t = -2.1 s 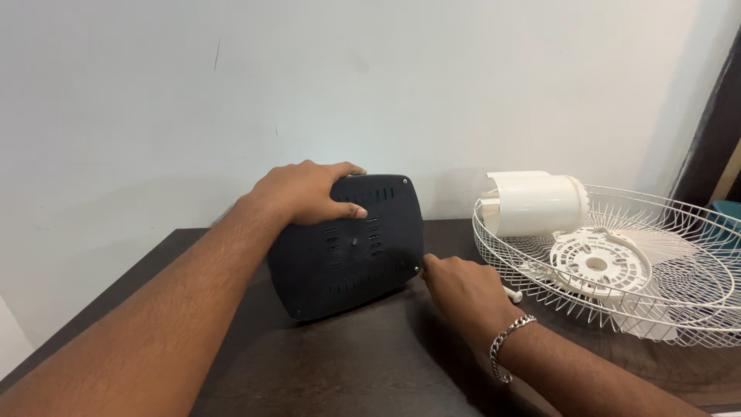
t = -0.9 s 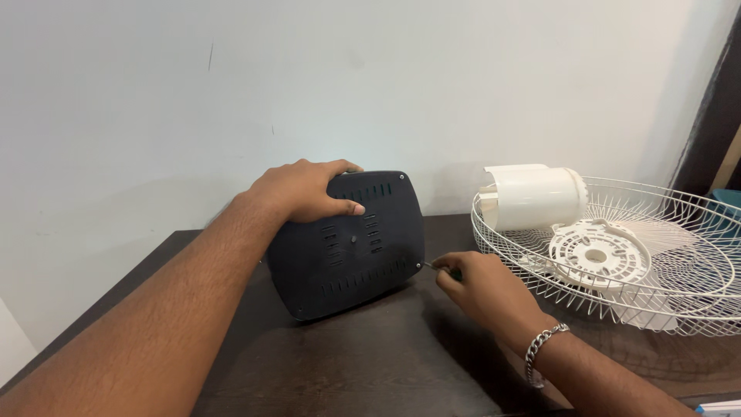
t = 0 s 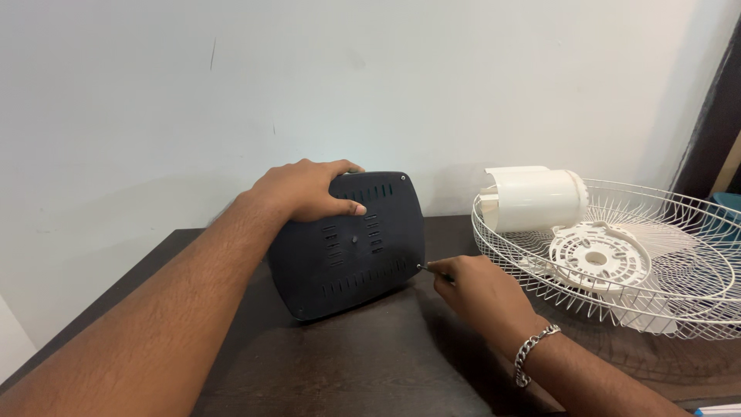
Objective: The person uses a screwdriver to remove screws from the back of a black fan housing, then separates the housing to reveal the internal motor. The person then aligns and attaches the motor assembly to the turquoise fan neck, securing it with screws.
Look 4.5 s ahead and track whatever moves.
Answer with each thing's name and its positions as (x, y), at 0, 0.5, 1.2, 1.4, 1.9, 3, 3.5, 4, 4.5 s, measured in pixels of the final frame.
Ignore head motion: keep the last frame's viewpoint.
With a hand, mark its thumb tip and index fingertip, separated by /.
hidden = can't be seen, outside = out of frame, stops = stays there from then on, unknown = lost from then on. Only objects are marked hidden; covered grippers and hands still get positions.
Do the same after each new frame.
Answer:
turquoise fan base with neck and black bottom: (346, 246) (347, 246) (348, 246) (349, 244) (348, 243) (244, 264) (200, 271) (189, 261) (180, 268)
green-handled screwdriver: (442, 276) (433, 275) (425, 268) (423, 268) (424, 264) (469, 264) (403, 252) hidden hidden
grey metal fan motor: hidden hidden hidden hidden hidden (289, 233) (289, 233) (289, 233) (325, 245)
white plastic pivot bracket: hidden hidden hidden hidden hidden (342, 244) (342, 244) (320, 268) (324, 308)
left hand: (364, 217)/(354, 175) (363, 218)/(358, 175) (364, 218)/(358, 175) (364, 216)/(359, 175) (364, 214)/(358, 174) (198, 208)/(237, 200) (205, 225)/(194, 172) (172, 203)/(166, 149) (183, 218)/(198, 196)
right hand: (439, 283)/(431, 270) (435, 274)/(443, 283) (439, 278)/(441, 281) (433, 276)/(441, 289) (427, 264)/(415, 276) (460, 225)/(454, 248) (391, 262)/(387, 262) (330, 267)/(325, 237) (317, 286)/(346, 264)

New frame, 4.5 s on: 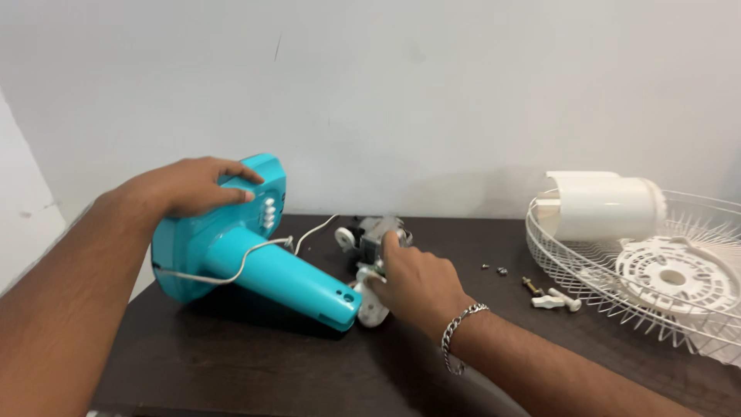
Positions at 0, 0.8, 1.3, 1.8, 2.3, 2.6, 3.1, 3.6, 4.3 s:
turquoise fan base with neck and black bottom: (240, 250) (227, 245) (202, 239) (213, 239) stops
green-handled screwdriver: hidden hidden (486, 251) (485, 251) (480, 251) (469, 250) hidden hidden hidden
grey metal fan motor: (377, 239) (407, 252) (449, 260) (453, 267) (450, 270) (440, 270) (429, 269) stops
white plastic pivot bracket: (372, 299) (372, 299) (381, 265) (378, 277) (382, 282) (379, 292) (380, 285) (372, 286) (372, 286)
left hand: (245, 204)/(257, 183) (320, 343)/(328, 280) (318, 301)/(317, 254) (323, 309)/(321, 259) (385, 300)/(396, 263) (381, 308)/(396, 277) (381, 301)/(380, 260) outside (352, 131)/(322, 170)
right hand: (367, 279)/(395, 260) (401, 250)/(415, 233) (445, 253)/(459, 249) (452, 257)/(474, 243) (449, 260)/(464, 240) (430, 264)/(447, 235) (417, 264)/(442, 237) (417, 264)/(440, 237) (417, 283)/(441, 245)

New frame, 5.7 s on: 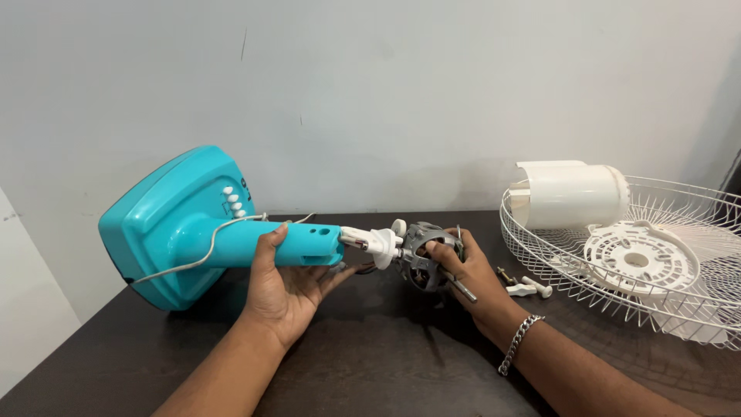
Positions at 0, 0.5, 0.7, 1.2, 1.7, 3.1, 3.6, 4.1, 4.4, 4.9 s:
turquoise fan base with neck and black bottom: (201, 235) (193, 235) (182, 235) (122, 89) (169, 48) (194, 217) (189, 222) (186, 219) (195, 219) (192, 223)
green-handled screwdriver: (460, 240) (466, 234) (451, 240) (491, 175) (544, 87) hidden hidden hidden hidden hidden
grey metal fan motor: (430, 255) (430, 246) (418, 256) (430, 182) (493, 94) (445, 240) (444, 239) (442, 241) stops
white plastic pivot bracket: (373, 246) (364, 249) (349, 264) (351, 173) (407, 114) (377, 246) (373, 247) (376, 250) stops
left hand: (283, 226)/(316, 231) (278, 233)/(304, 227) (252, 252)/(265, 240) (255, 137)/(264, 125) (311, 90)/(303, 58) (318, 247)/(321, 217) (308, 241)/(318, 223) (322, 252)/(322, 218) (329, 257)/(342, 225) (332, 256)/(340, 226)
right hand: (433, 245)/(437, 239) (426, 257)/(443, 230) (416, 272)/(430, 234) (419, 198)/(447, 168) (479, 116)/(517, 73) (435, 261)/(458, 222) (433, 263)/(457, 220) stops

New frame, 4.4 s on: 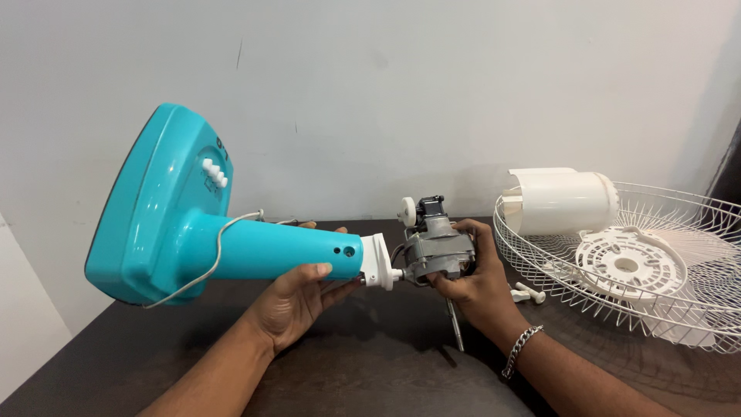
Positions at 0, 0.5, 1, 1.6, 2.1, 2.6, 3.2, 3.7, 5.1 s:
turquoise fan base with neck and black bottom: (191, 228) (188, 233) (185, 238) (182, 246) (176, 239) (171, 232) (197, 224) (204, 225) (198, 227)
green-handled screwdriver: hidden hidden hidden hidden hidden hidden (453, 253) (481, 242) (478, 312)
grey metal fan motor: (437, 249) (435, 250) (436, 248) (442, 248) (435, 251) (432, 255) (434, 273) (448, 271) (448, 271)
white wing knob: (520, 297) (520, 297) (520, 297) (520, 297) (520, 297) (520, 297) (520, 297) hidden (502, 285)
left hand: (326, 265)/(338, 232) (329, 265)/(337, 234) (333, 265)/(321, 230) (337, 266)/(323, 231) (331, 268)/(328, 238) (332, 275)/(321, 229) (338, 277)/(327, 230) (336, 271)/(329, 228) (333, 270)/(331, 232)
right hand: (429, 279)/(453, 231) (428, 275)/(451, 230) (428, 275)/(454, 232) (427, 277)/(458, 231) (422, 289)/(455, 237) (419, 290)/(454, 238) (409, 288)/(441, 248) (464, 241)/(472, 228) (496, 296)/(502, 289)

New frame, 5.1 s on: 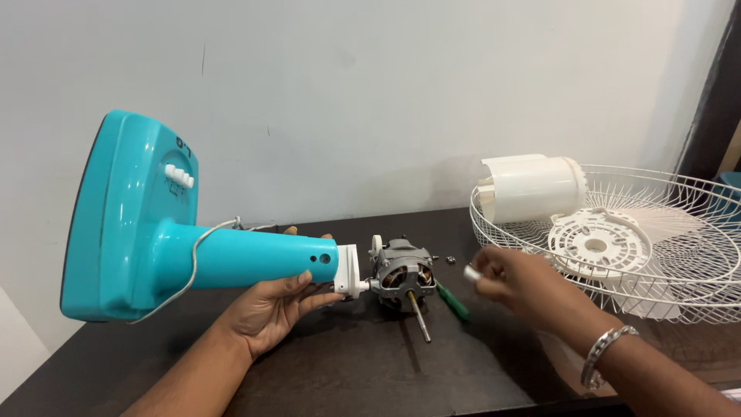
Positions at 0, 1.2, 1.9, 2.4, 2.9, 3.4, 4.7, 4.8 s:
white plastic pivot bracket: (347, 271) (341, 289) (339, 295) (347, 292) (354, 289) (358, 277) (351, 276) (352, 274)
white wing knob: (472, 275) (310, 252) (309, 261) (318, 259) (315, 264) (323, 261) (317, 257) (319, 256)
left hand: (306, 272)/(304, 234) (306, 270)/(318, 253) (305, 276)/(312, 251) (310, 282)/(317, 249) (311, 284)/(322, 253) (314, 282)/(315, 245) (311, 278)/(310, 244) (311, 279)/(305, 240)
right hand: (470, 285)/(478, 279) (310, 263)/(318, 254) (318, 277)/(310, 245) (304, 300)/(355, 290) (324, 280)/(316, 256) (366, 282)/(376, 205) (379, 294)/(380, 248) (384, 289)/(384, 244)

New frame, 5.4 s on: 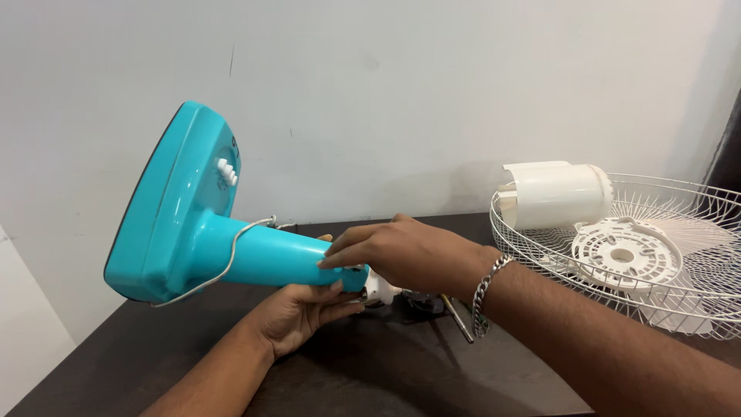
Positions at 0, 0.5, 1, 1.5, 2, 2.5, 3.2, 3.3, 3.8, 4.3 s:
turquoise fan base with neck and black bottom: (204, 232) (205, 231) (207, 231) (200, 230) (221, 214) (228, 210) stops
grey metal fan motor: (424, 301) (424, 301) (424, 276) (425, 276) (414, 267) (415, 265) (417, 273) (414, 272) (409, 260) (426, 257)
white plastic pivot bracket: (379, 288) (379, 286) (380, 278) (382, 276) (370, 271) (376, 264) stops
white wing knob: (345, 260) (348, 264) (349, 261) (351, 257) (339, 247) (348, 247) stops
left hand: (338, 280)/(351, 267) (338, 280)/(337, 247) (343, 279)/(343, 246) (341, 275)/(343, 239) (330, 245)/(339, 234) (339, 245)/(339, 228) stops
right hand: (374, 262)/(321, 268) (360, 267)/(337, 250) (406, 305)/(400, 264) (394, 314)/(405, 253) (391, 294)/(402, 254) (402, 295)/(401, 231) (381, 240)/(377, 224) (387, 238)/(378, 230) (394, 268)/(382, 234) (456, 226)/(457, 222)

